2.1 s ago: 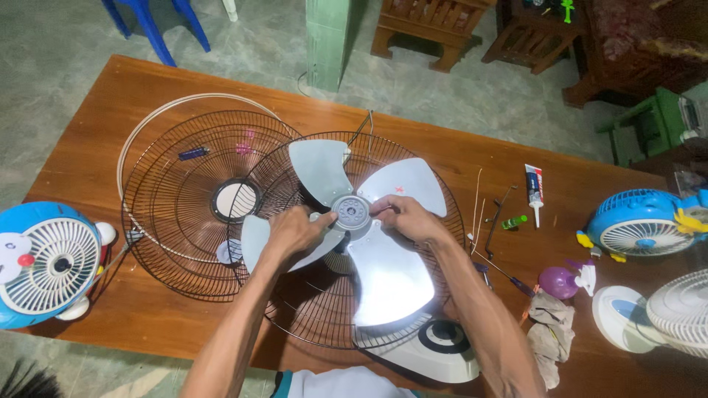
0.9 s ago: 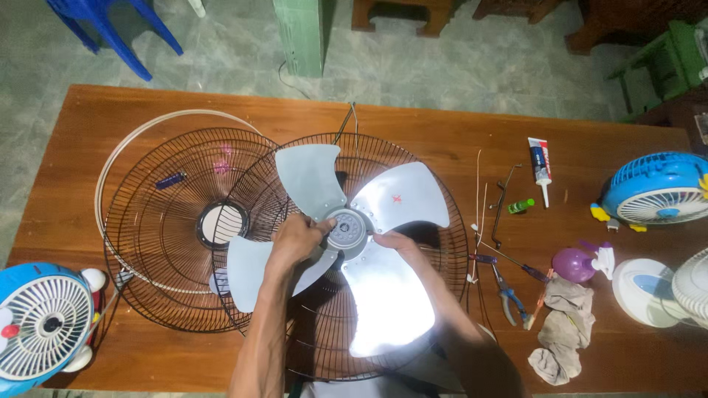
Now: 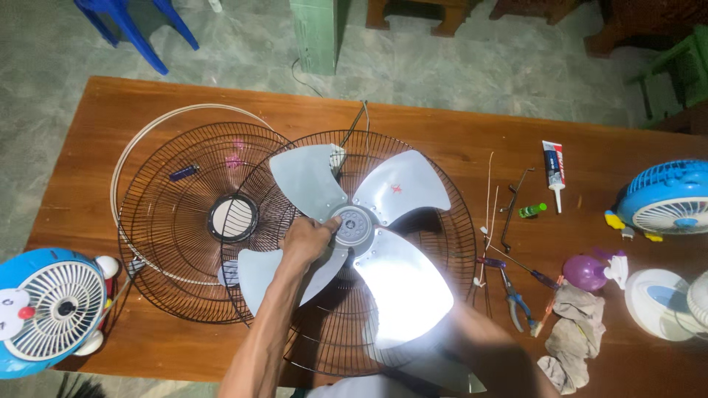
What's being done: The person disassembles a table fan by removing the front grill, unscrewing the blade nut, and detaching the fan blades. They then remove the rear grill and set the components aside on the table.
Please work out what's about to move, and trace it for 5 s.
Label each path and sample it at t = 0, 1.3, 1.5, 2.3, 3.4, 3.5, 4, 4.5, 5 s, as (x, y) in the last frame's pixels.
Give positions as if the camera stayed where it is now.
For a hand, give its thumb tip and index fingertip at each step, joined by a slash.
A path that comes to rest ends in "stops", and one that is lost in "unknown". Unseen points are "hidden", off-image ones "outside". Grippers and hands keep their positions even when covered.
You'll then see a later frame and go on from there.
grey four-blade fan propeller: (352, 226) (344, 229) (344, 231) (290, 154) (184, 232) (188, 232) (222, 231) (233, 225) (209, 237)
white table fan with black rear grill: (350, 259) (341, 266) (341, 267) (352, 246) (380, 235) stops
left hand: (339, 219)/(327, 239) (333, 223)/(319, 242) (332, 225)/(317, 243) (277, 170)/(290, 183) (181, 264)/(182, 257) (184, 264)/(189, 258) (219, 259)/(218, 251) (232, 250)/(232, 243) (233, 260)/(232, 253)
right hand: (376, 260)/(367, 255) (367, 269)/(353, 264) (365, 269)/(349, 264) (400, 238)/(389, 230) (329, 273)/(332, 245) (290, 283)/(290, 259) (249, 276)/(245, 261) (269, 267)/(260, 250) (296, 313)/(293, 293)

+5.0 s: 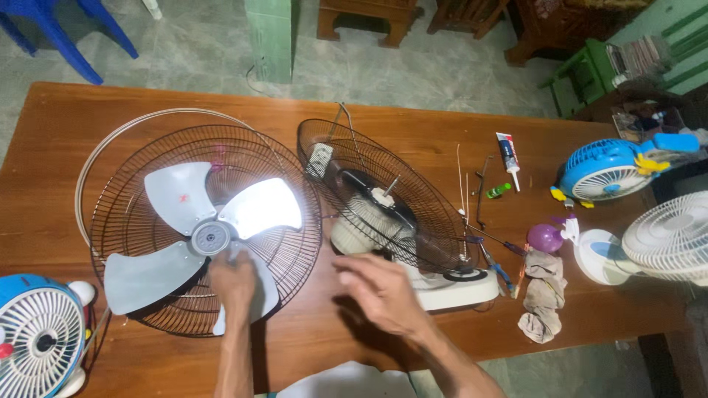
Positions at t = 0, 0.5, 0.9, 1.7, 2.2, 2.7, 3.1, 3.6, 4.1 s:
white table fan with black rear grill: (378, 219) (383, 218) (383, 222) (353, 229) stops
white plastic lock nut: (383, 198) (383, 198) (383, 198) (359, 214) (355, 208) (354, 210) stops
left hand: (245, 254)/(240, 249) (404, 239)/(367, 233) (401, 253)/(400, 257) (302, 286)/(253, 284) (367, 260)/(330, 215) (377, 248)/(329, 206) (374, 252)/(326, 205) stops
right hand: (348, 276)/(340, 260) (453, 232)/(448, 222) (435, 257)/(426, 249) (373, 222)/(372, 202) (351, 224)/(360, 206) (349, 222)/(355, 204) (350, 228)/(348, 206) (354, 229)/(350, 202) (352, 229)/(352, 208)

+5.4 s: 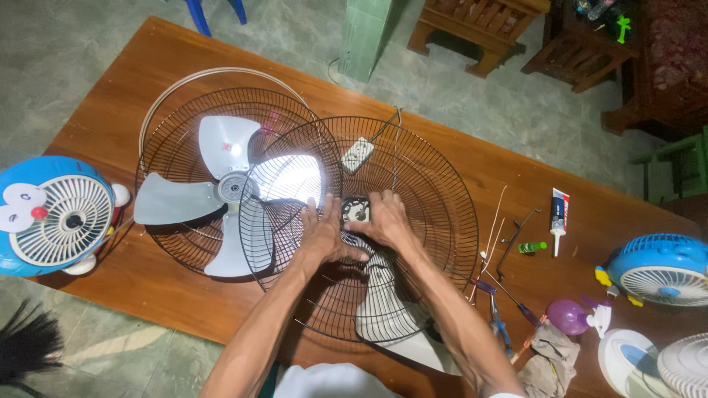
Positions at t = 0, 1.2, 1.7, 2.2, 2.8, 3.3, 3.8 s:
white plastic lock nut: (358, 212) (360, 211) (360, 214) (360, 214) (360, 214) (363, 212) (401, 195)
right hand: (353, 233)/(363, 203) (348, 226)/(370, 182) (373, 179)/(378, 176) (375, 178)/(378, 174) (349, 220)/(372, 185) (357, 231)/(369, 182) (394, 206)/(407, 183)

